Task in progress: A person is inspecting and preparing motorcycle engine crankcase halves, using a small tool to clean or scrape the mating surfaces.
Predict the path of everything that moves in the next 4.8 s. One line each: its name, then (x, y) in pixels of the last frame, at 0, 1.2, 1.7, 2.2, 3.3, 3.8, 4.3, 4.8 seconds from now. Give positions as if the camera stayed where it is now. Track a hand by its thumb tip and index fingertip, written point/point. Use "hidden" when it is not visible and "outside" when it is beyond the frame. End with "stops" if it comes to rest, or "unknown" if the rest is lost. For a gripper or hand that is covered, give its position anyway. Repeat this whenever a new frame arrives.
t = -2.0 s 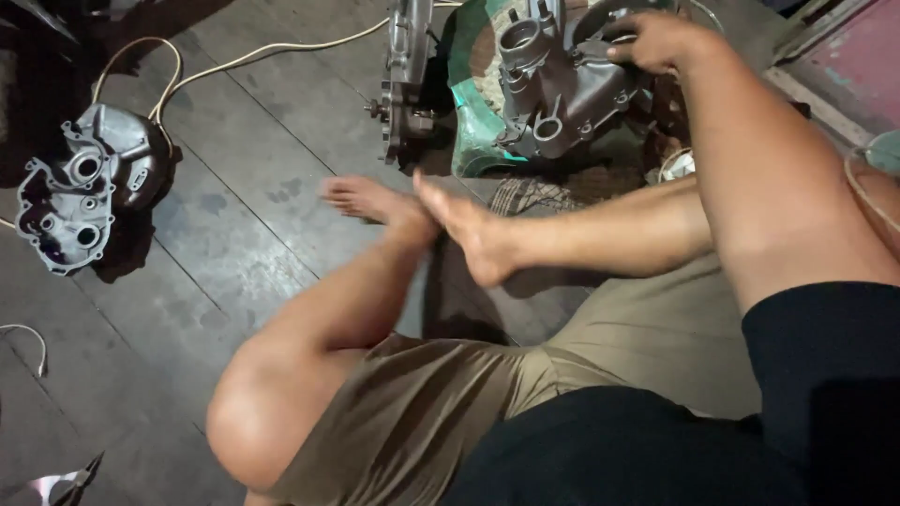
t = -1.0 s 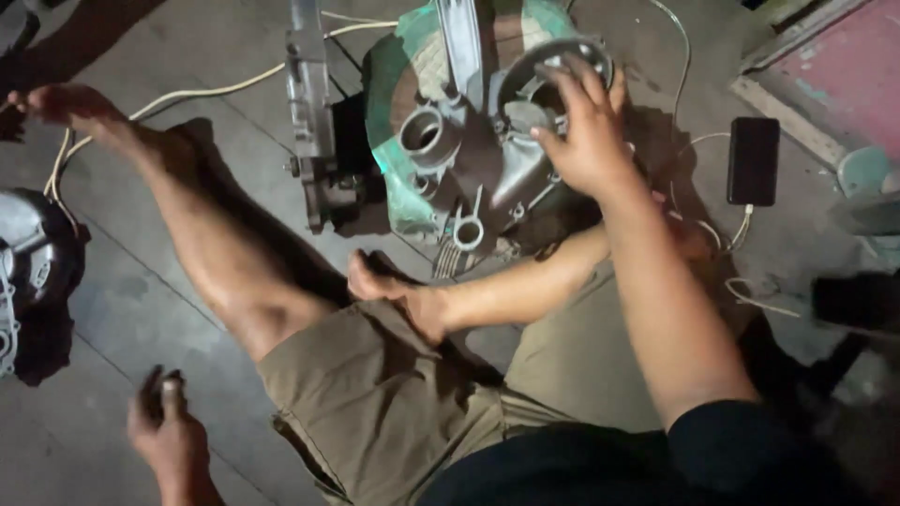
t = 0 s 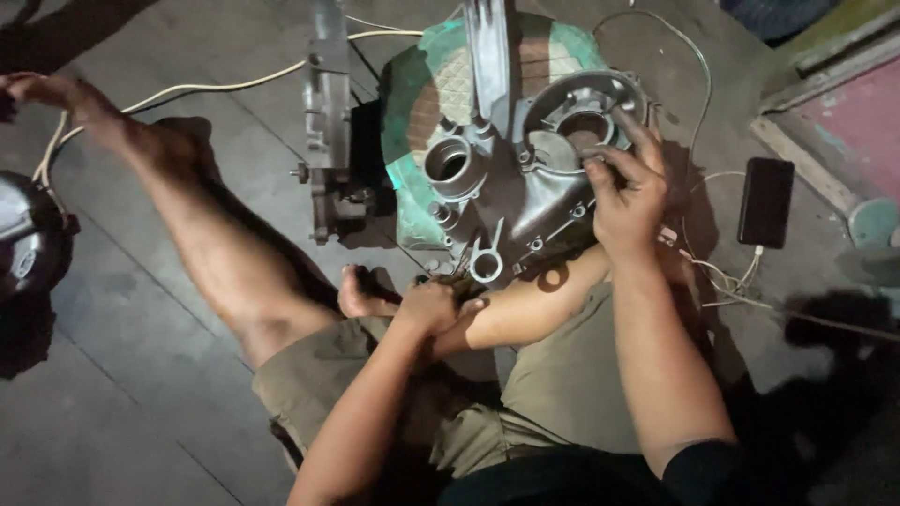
silver crankcase half with long arm and gear shaft: (527, 169) (534, 166) (533, 160) (536, 167) (510, 163) (515, 168) (514, 159) (509, 154)
left hand: (480, 301)/(459, 295) (456, 290)/(449, 268) (451, 285)/(446, 262) (444, 271)/(427, 274) (427, 271)/(438, 252) (428, 268)/(441, 255) (431, 265)/(444, 252) (428, 256)/(438, 244)
right hand: (582, 162)/(578, 158) (580, 158)/(582, 135) (573, 153)/(586, 125) (574, 159)/(590, 133) (553, 163)/(563, 141) (562, 171)/(582, 140) (568, 168)/(583, 140) (557, 159)/(576, 129)

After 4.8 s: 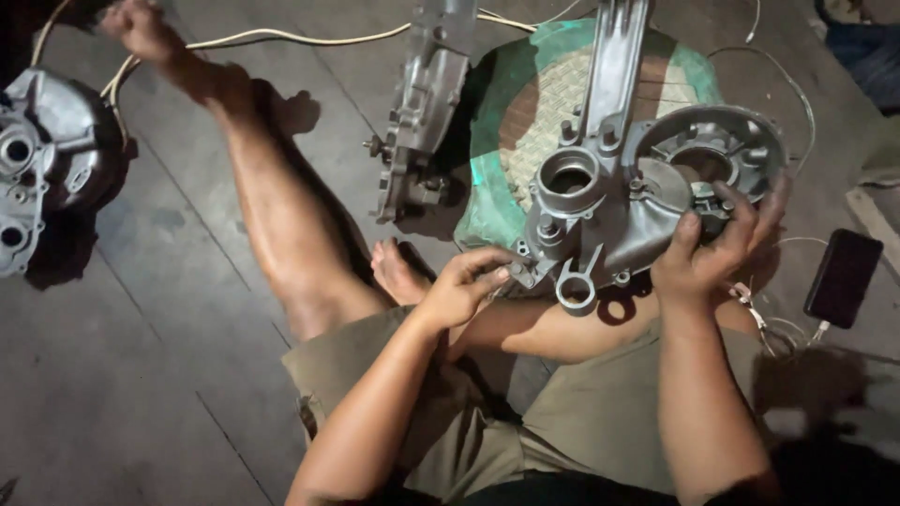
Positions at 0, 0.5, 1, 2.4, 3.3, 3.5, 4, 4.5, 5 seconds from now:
silver crankcase half with long arm and gear shaft: (629, 193) (626, 210) (614, 220) (633, 210) (644, 215) (651, 213) (653, 203) (651, 207) (607, 197)
left hand: (505, 274)/(516, 264) (501, 282)/(511, 267) (503, 290)/(510, 274) (506, 287)/(512, 273) (503, 290)/(510, 285) (496, 291)/(505, 285) (544, 242)/(514, 180) (598, 206)/(594, 176) (588, 193)/(583, 177)
right hand: (689, 213)/(714, 185) (689, 222)/(715, 192) (686, 224)/(710, 198) (693, 218)/(734, 189) (693, 229)/(734, 197) (685, 228)/(761, 201) (778, 219)/(776, 220) (720, 224)/(722, 209) (694, 230)/(693, 239)

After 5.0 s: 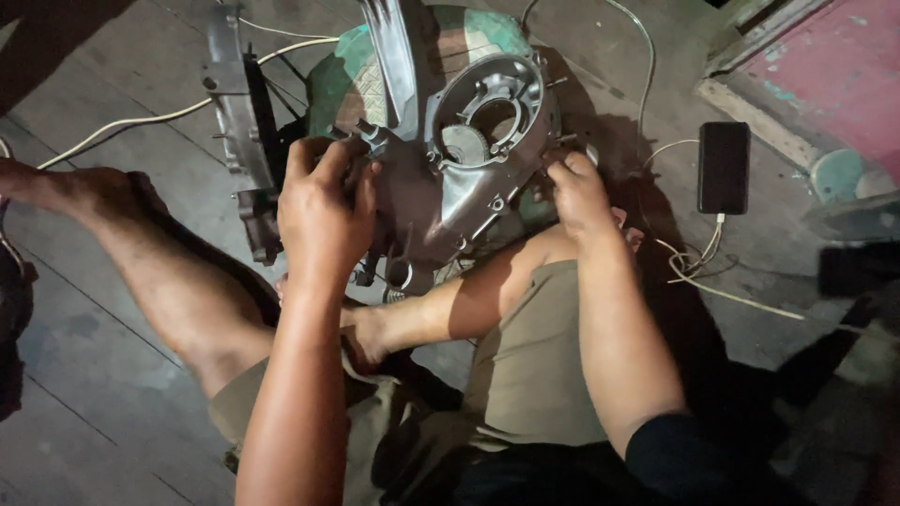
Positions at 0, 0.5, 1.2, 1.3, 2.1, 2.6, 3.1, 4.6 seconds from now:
silver crankcase half with long arm and gear shaft: (430, 162) (426, 160) (423, 157) (420, 158) (426, 141) (428, 143) (388, 155) (369, 135)
left hand: (374, 167)/(364, 155) (352, 167)/(346, 151) (340, 164)/(336, 149) (339, 163)/(333, 145) (338, 189)/(336, 174) (337, 197)/(332, 176) (322, 208)/(321, 185) (416, 259)/(350, 184)
right hand: (547, 160)/(548, 168) (526, 162)/(530, 162) (523, 166)/(514, 162) (524, 180)/(522, 180) (452, 196)/(482, 160) (487, 203)/(514, 162) (527, 221)/(531, 198) (434, 205)/(441, 180)

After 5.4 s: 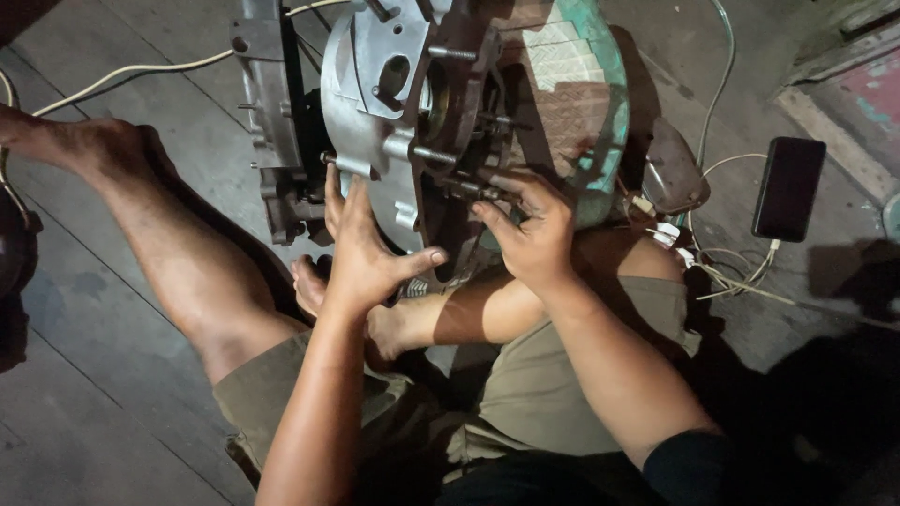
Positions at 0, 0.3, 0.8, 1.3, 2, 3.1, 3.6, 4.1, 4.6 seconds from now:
silver crankcase half with long arm and gear shaft: (408, 124) (406, 125) (408, 126) (407, 119) (405, 128) (401, 138) (400, 146) (393, 144) (389, 135)
flat metal bar tool: (539, 149) (539, 149) (539, 149) (537, 140) (533, 161) (493, 216) (521, 230) (494, 221) (508, 240)
left hand: (454, 264)/(390, 169) (454, 268)/(387, 165) (445, 269)/(384, 169) (397, 240)/(381, 181) (365, 217)/(380, 182) (414, 238)/(374, 186) (416, 240)/(372, 190) (413, 237)/(372, 184) (409, 235)/(369, 184)
right hand: (471, 205)/(485, 180) (469, 202)/(492, 189) (468, 210)/(486, 202) (528, 172)/(553, 152) (522, 222)/(525, 195) (501, 262)/(493, 241) (542, 286)/(532, 260) (507, 268)/(501, 246) (524, 282)/(509, 258)

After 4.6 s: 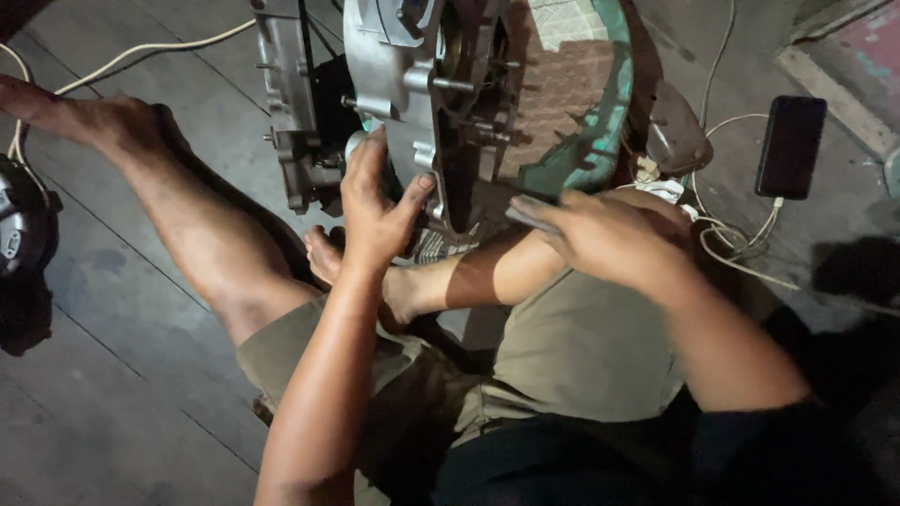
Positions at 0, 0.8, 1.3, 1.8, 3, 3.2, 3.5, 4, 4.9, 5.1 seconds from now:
silver crankcase half with long arm and gear shaft: (416, 87) (421, 93) (424, 95) (416, 90) (421, 85) (421, 84) (421, 87) (405, 93) (382, 131) (371, 131)
flat metal bar tool: (523, 209) (527, 208) (569, 159) (557, 155) (578, 126) (514, 169) (509, 183) (560, 115) (548, 117) (548, 117)
left hand: (436, 186)/(395, 139) (435, 183)/(396, 144) (435, 188)/(395, 145) (432, 185)/(397, 143) (429, 188)/(392, 146) (430, 187)/(392, 148) (430, 191)/(393, 148) (395, 184)/(386, 162) (418, 228)/(358, 165) (418, 226)/(359, 164)
right hand: (544, 239)/(528, 217) (568, 233)/(549, 218) (602, 208)/(600, 183) (588, 220)/(584, 190) (562, 176)/(587, 117) (516, 191)/(538, 153) (502, 223)/(532, 182) (551, 167)/(574, 115) (472, 153)/(471, 118) (482, 139)/(493, 108)

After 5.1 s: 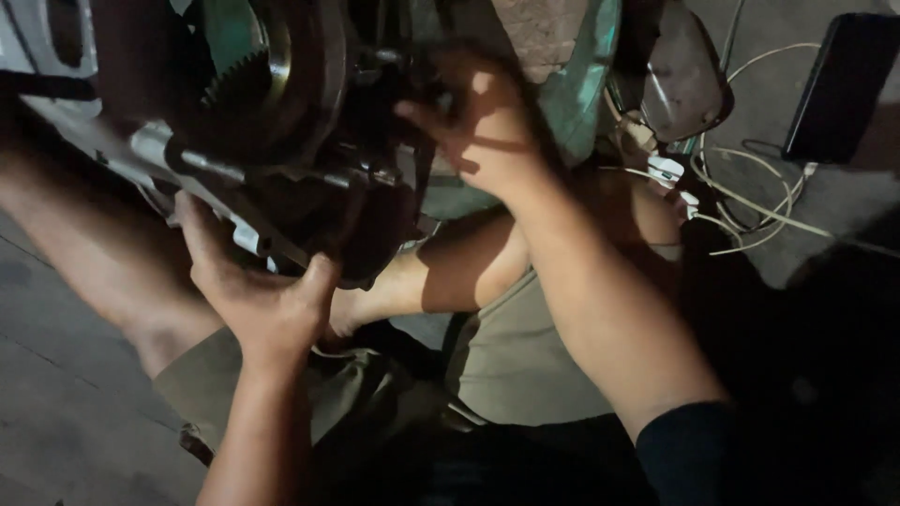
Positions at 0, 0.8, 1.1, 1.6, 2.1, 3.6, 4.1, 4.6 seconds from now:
silver crankcase half with long arm and gear shaft: (232, 119) (254, 157) (254, 162) (321, 175) (318, 181) (309, 183) (265, 187) (355, 178)
left hand: (318, 254)/(208, 182) (254, 280)/(243, 220) (261, 279)/(254, 208) (283, 253)/(274, 221) (268, 292)/(286, 224) (257, 286)/(289, 223) (233, 292)/(289, 209) (326, 334)/(291, 224)
right hand: (420, 106)/(431, 60) (383, 168)/(403, 161) (361, 187)/(387, 161) (382, 196)/(423, 171) (456, 196)/(466, 187) (339, 226)/(327, 189) (341, 220)/(280, 141) (447, 234)/(471, 150)

